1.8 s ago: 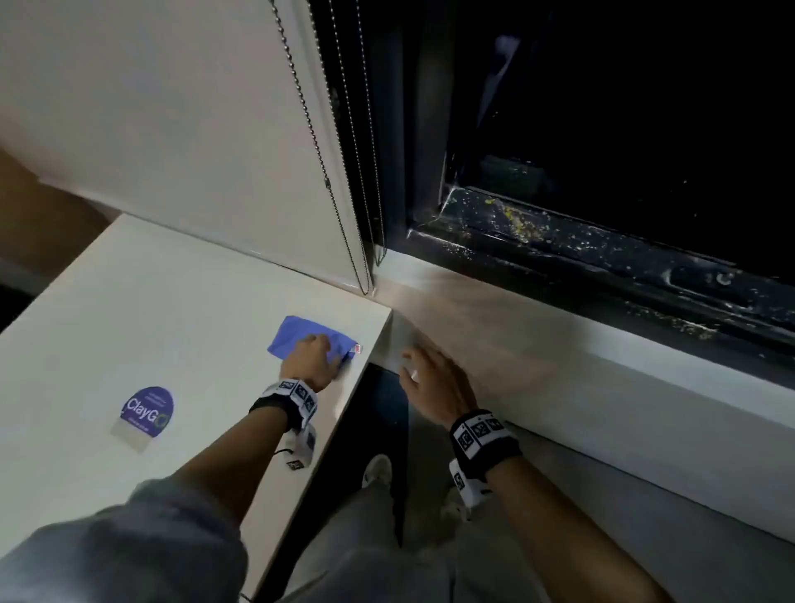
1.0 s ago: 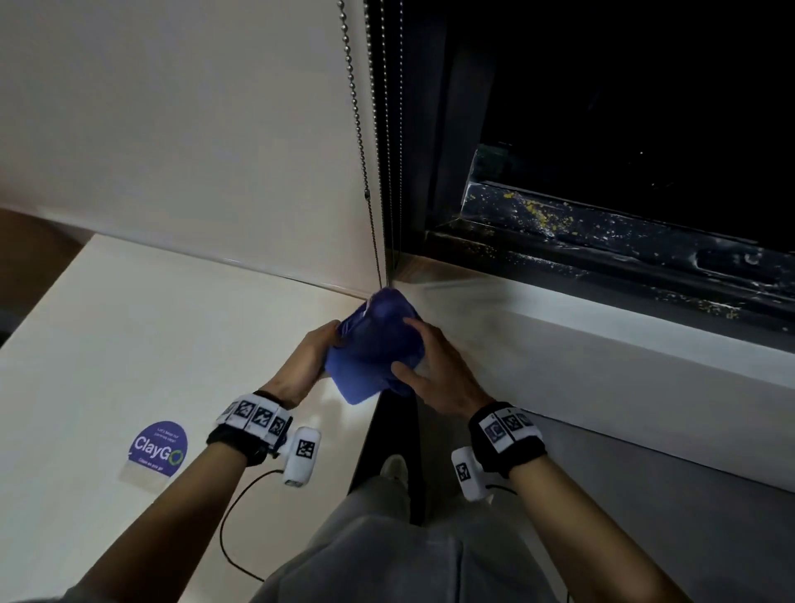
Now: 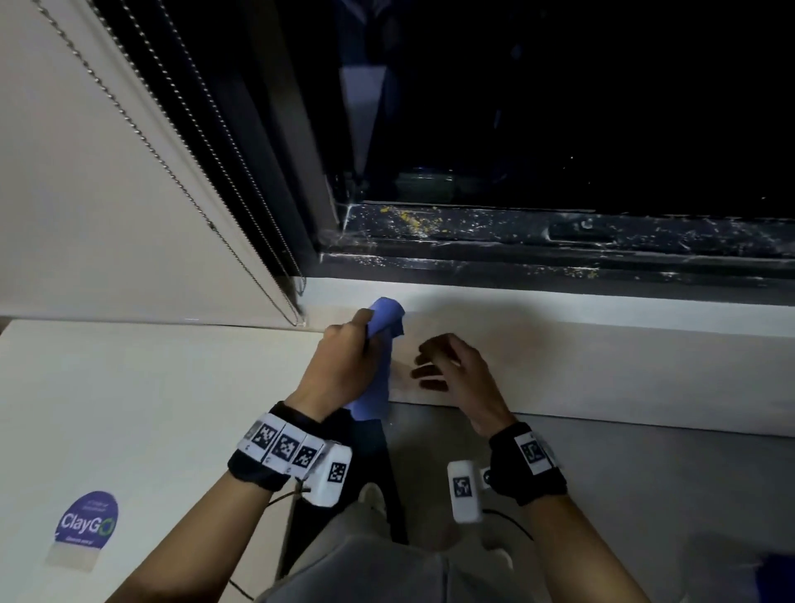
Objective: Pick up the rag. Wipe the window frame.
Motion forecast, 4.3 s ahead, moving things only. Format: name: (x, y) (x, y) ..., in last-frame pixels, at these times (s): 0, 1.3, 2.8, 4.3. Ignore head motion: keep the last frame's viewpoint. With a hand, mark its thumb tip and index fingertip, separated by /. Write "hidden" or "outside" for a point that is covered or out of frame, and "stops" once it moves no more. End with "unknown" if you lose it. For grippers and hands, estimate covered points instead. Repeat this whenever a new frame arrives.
blue cloth rag: (378, 352) (785, 325) outside outside
left hand: (372, 334)/(375, 327) (782, 294)/(777, 307) (708, 247)/(671, 229) (706, 248)/(668, 229)
right hand: (430, 345)/(425, 350) outside outside outside

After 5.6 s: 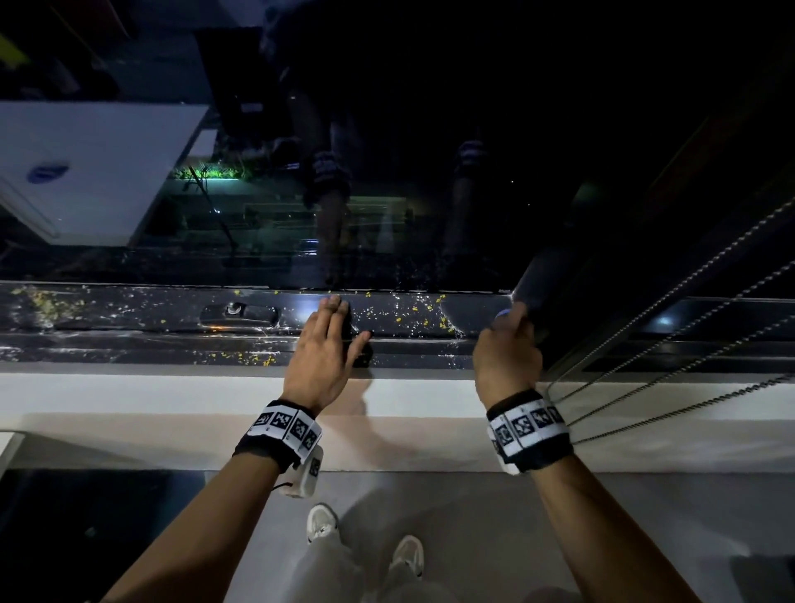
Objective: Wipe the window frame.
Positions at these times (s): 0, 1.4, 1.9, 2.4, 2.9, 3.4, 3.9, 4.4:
blue cloth rag: (503, 315) (455, 315) (466, 308) (427, 302) (430, 299) (458, 301) (442, 328) (406, 338)
left hand: (364, 333)/(342, 305) (363, 335)/(343, 306) (364, 334)/(342, 304) (364, 335)/(342, 306) (364, 335)/(343, 305) (364, 335)/(342, 306) (355, 322)/(344, 300) (398, 315)/(398, 313)
right hand: (496, 332)/(507, 316) (464, 308)/(461, 314) (478, 299)/(477, 307) (430, 308)/(424, 303) (437, 307)/(437, 300) (465, 306)/(461, 302) (454, 292)/(450, 286) (419, 291)/(407, 303)

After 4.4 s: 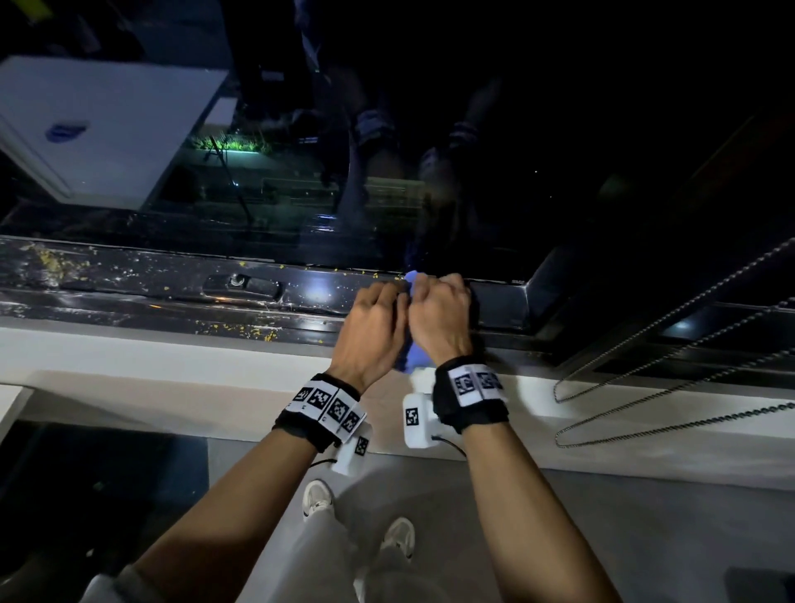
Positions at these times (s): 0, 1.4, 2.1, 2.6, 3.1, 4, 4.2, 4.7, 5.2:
blue cloth rag: (411, 323) (392, 284) (421, 290) (408, 287) (382, 285) (366, 284) (339, 279) (357, 296) (391, 312)
left hand: (403, 298)/(404, 297) (378, 314)/(385, 282) (409, 321)/(415, 283) (406, 312)/(409, 288) (371, 317)/(376, 284) (349, 324)/(361, 286) (327, 323)/(336, 277) (362, 287)/(354, 282) (295, 290)/(297, 276)
right hand: (427, 275)/(415, 287) (463, 307)/(463, 288) (447, 311)/(449, 283) (444, 314)/(445, 285) (443, 316)/(444, 285) (443, 314)/(441, 287) (443, 314)/(440, 287) (375, 275)/(365, 267) (396, 285)/(398, 270)

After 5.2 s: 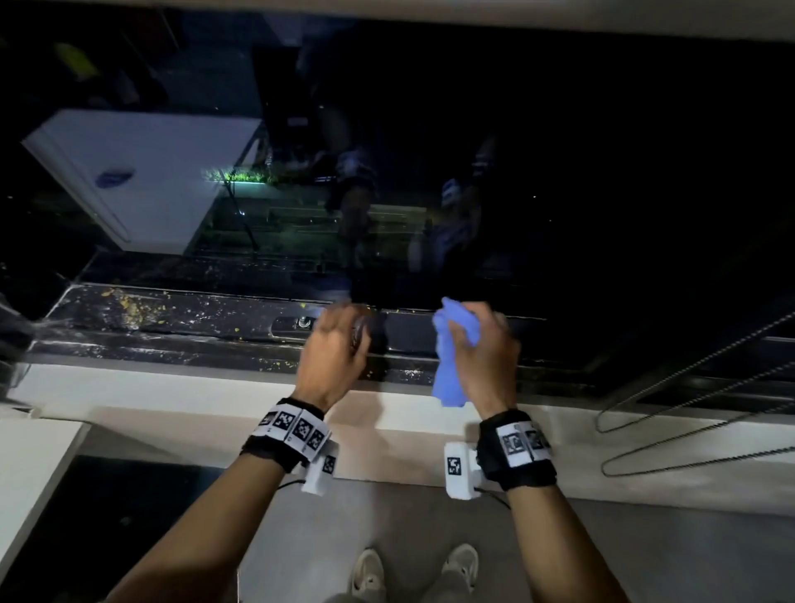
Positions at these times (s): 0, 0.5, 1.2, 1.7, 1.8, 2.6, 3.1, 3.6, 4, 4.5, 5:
blue cloth rag: (451, 351) (530, 363) (459, 359) (419, 344) (417, 344) (414, 329) (423, 345) (422, 353) (421, 357) (423, 358) (345, 347)
left hand: (362, 331)/(363, 319) (316, 321)/(313, 323) (316, 324)/(312, 322) stops
right hand: (456, 326)/(457, 312) (497, 335)/(504, 327) (422, 321)/(423, 318) (364, 304)/(362, 306) (361, 309)/(360, 307) (352, 329)/(345, 318) (378, 352)/(349, 332) (371, 356)/(344, 342) (357, 356)/(341, 342) (366, 348)/(349, 337) (366, 375)/(341, 348)

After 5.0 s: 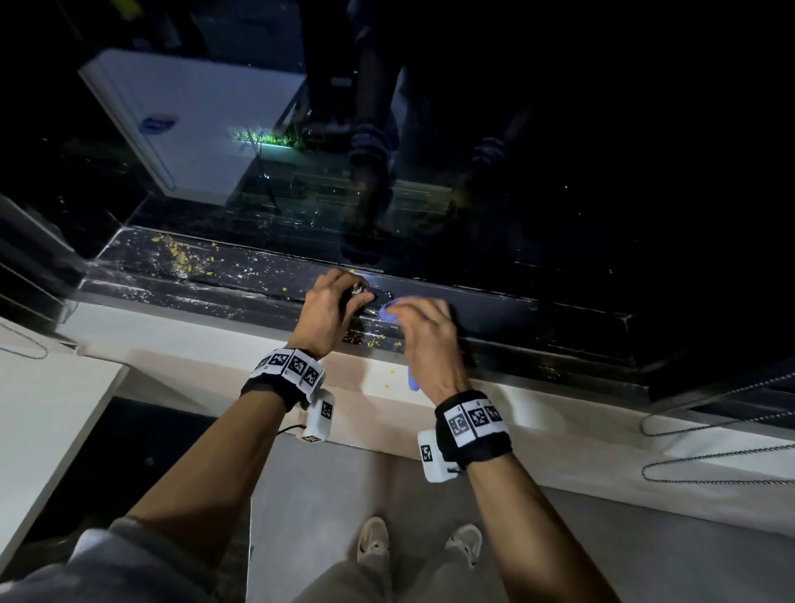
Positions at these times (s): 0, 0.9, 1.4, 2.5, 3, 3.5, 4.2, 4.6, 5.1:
blue cloth rag: (395, 318) (410, 310) (496, 314) (391, 303) (399, 310) (457, 320) (493, 350) (489, 354) (478, 360)
left hand: (370, 294)/(364, 290) (370, 293)/(363, 290) (369, 293)/(362, 289) (369, 294)/(364, 289) (370, 294)/(364, 288) (376, 295)/(374, 285) (467, 343)/(461, 309) (464, 343)/(461, 308) (460, 341)/(459, 306)
right hand: (414, 349)/(390, 318) (412, 328)/(401, 299) (496, 326)/(493, 306) (399, 309)/(396, 283) (404, 314)/(398, 285) (473, 306)/(466, 291) (508, 342)/(502, 313) (506, 339)/(505, 315) (498, 358)/(492, 319)

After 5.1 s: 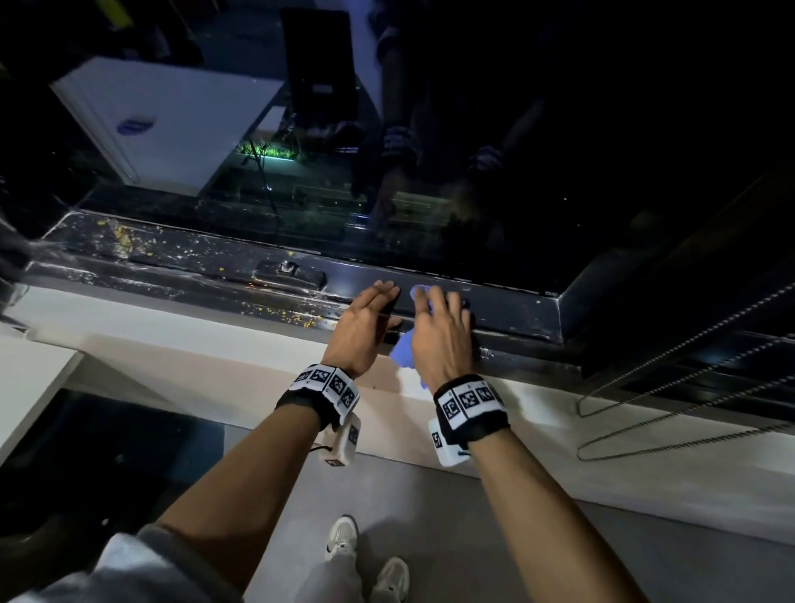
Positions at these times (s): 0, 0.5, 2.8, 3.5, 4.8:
blue cloth rag: (409, 338) (498, 345) (516, 348) (511, 376) (533, 363)
right hand: (427, 336)/(423, 298) (515, 317)/(518, 330) (548, 315)/(547, 308) (526, 335)/(531, 332) (563, 329)/(551, 316)

